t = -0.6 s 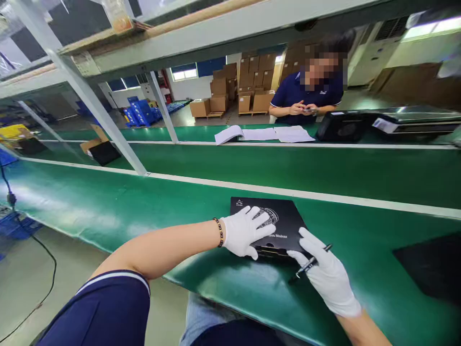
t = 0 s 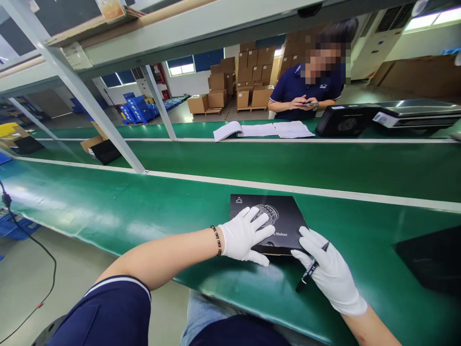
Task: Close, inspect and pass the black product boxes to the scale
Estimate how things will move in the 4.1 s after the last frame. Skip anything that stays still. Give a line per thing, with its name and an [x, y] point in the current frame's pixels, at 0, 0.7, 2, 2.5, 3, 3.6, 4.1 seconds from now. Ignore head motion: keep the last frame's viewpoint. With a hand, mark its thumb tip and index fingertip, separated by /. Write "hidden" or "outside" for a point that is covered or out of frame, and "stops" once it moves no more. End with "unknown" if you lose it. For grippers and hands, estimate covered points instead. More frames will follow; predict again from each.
black marker pen: [312, 267] [318, 261] [277, 264] [276, 264] [308, 260] outside [443, 210]
black product box: [268, 224] [270, 223] [270, 222] [270, 223] [268, 221] [332, 244] [330, 249]
left hand: [270, 262]/[271, 226] [244, 254]/[263, 227] [274, 219]/[270, 197] [274, 219]/[270, 197] [233, 185]/[240, 184] [290, 209]/[284, 191] [276, 215]/[289, 215]
right hand: [296, 248]/[298, 239] [300, 246]/[307, 236] [271, 245]/[268, 238] [272, 246]/[268, 244] [294, 250]/[316, 251] [450, 226]/[413, 223] [357, 198]/[358, 224]

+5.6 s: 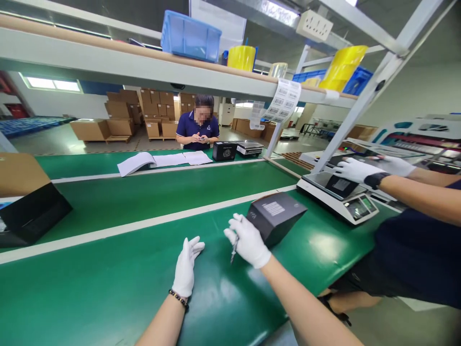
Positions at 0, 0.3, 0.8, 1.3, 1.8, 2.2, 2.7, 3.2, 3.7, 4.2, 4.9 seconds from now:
black marker pen: [235, 248] [233, 237] [209, 246] [208, 247] [207, 249] [208, 246] [210, 239] [209, 236] [226, 224] [210, 253] [240, 239]
black product box: [30, 204] [30, 204] [30, 204] [30, 204] [30, 204] [30, 204] [109, 186] [133, 190] [194, 252] [189, 251] [179, 264]
left hand: [186, 239]/[198, 238] [192, 240]/[200, 238] [197, 240]/[204, 238] [202, 245]/[205, 241] [200, 244]/[204, 241] [192, 240]/[199, 239] [144, 198]/[143, 203] [153, 204]/[147, 209] [140, 250]/[151, 225] [201, 253]/[193, 235] [211, 273]/[212, 250]
right hand: [229, 230]/[229, 231] [225, 225]/[230, 234] [201, 232]/[207, 242] [201, 233]/[205, 244] [199, 235]/[205, 244] [202, 233]/[208, 243] [200, 229]/[203, 236] [200, 226]/[204, 233] [217, 218]/[215, 223] [203, 241]/[201, 244] [221, 224]/[221, 223]

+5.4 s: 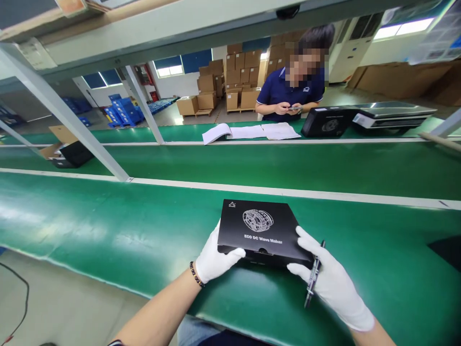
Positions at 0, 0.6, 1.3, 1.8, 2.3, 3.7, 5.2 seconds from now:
black marker pen: [314, 275] [309, 278] [300, 281] [267, 278] [268, 268] [421, 227] [258, 271]
black product box: [262, 233] [260, 232] [258, 231] [258, 232] [257, 231] [318, 263] [355, 260]
left hand: [245, 251]/[239, 227] [234, 250]/[226, 220] [240, 255]/[239, 249] [254, 224]/[251, 208] [257, 217]/[253, 201] [257, 219]/[260, 205] [242, 214]/[250, 212]
right hand: [291, 265]/[296, 242] [291, 258]/[297, 246] [292, 262]/[289, 255] [260, 256]/[259, 247] [262, 250]/[265, 249] [333, 212]/[340, 239] [263, 247]/[262, 241]

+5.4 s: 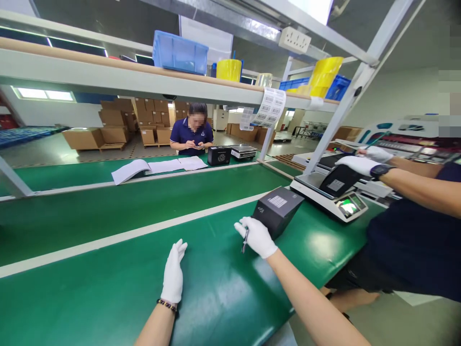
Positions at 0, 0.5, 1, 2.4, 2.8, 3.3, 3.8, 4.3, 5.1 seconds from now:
black marker pen: [245, 239] [203, 251] [206, 257] [205, 259] [205, 259] [207, 254] [207, 248] [208, 246] [218, 236]
black product box: [277, 211] [299, 198] stops
black product box: [45, 206] [45, 206] [45, 206] [45, 206] [45, 206] [45, 206] [76, 196] [101, 192] [192, 263]
left hand: [173, 247]/[180, 240] [175, 245]/[183, 241] [182, 246]/[190, 244] [187, 247]/[195, 246] [187, 248]/[194, 247] [181, 246]/[184, 241] [109, 211]/[107, 205] [117, 205]/[111, 201] [172, 268]/[182, 245]
right hand: [235, 225]/[242, 230] [196, 238]/[201, 245] [194, 245]/[200, 249] [195, 245]/[200, 251] [194, 247]/[200, 251] [196, 243]/[205, 251] [194, 240]/[201, 245] [195, 236]/[202, 243] unknown

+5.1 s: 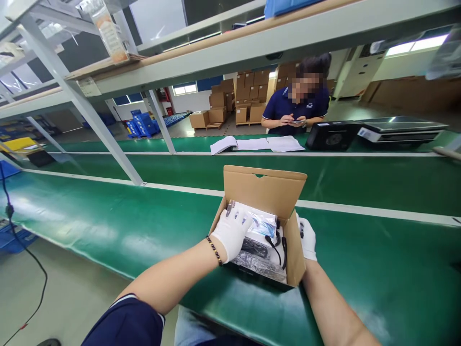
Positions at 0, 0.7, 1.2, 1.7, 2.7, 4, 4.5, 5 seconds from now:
black marker pen: [297, 235] [314, 233] [275, 279] [323, 182] [296, 282] [261, 291] [303, 273] [329, 264]
black product box: [259, 235] [266, 244] [242, 231] [247, 230] [246, 230] [246, 236] [252, 234] [303, 261]
left hand: [240, 234]/[252, 221] [245, 239]/[246, 220] [267, 256]/[269, 232] [266, 262]/[273, 241] [230, 257]/[225, 235] [229, 211]/[224, 201] [224, 207]/[228, 204] [260, 226]/[253, 204]

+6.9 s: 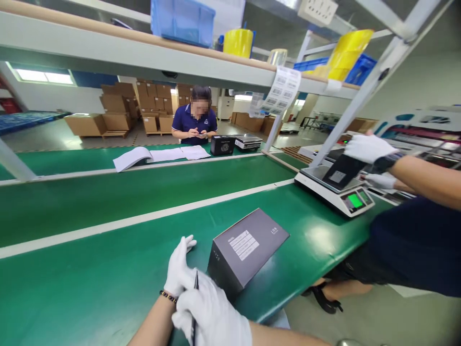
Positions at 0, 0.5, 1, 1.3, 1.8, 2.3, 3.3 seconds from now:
black marker pen: [194, 308] [256, 229] [204, 248] stops
black product box: [246, 250] [289, 202] [302, 192] stops
right hand: [180, 323]/[182, 318] [248, 213]/[248, 217] [191, 233]/[198, 241] [196, 230]/[201, 240] stops

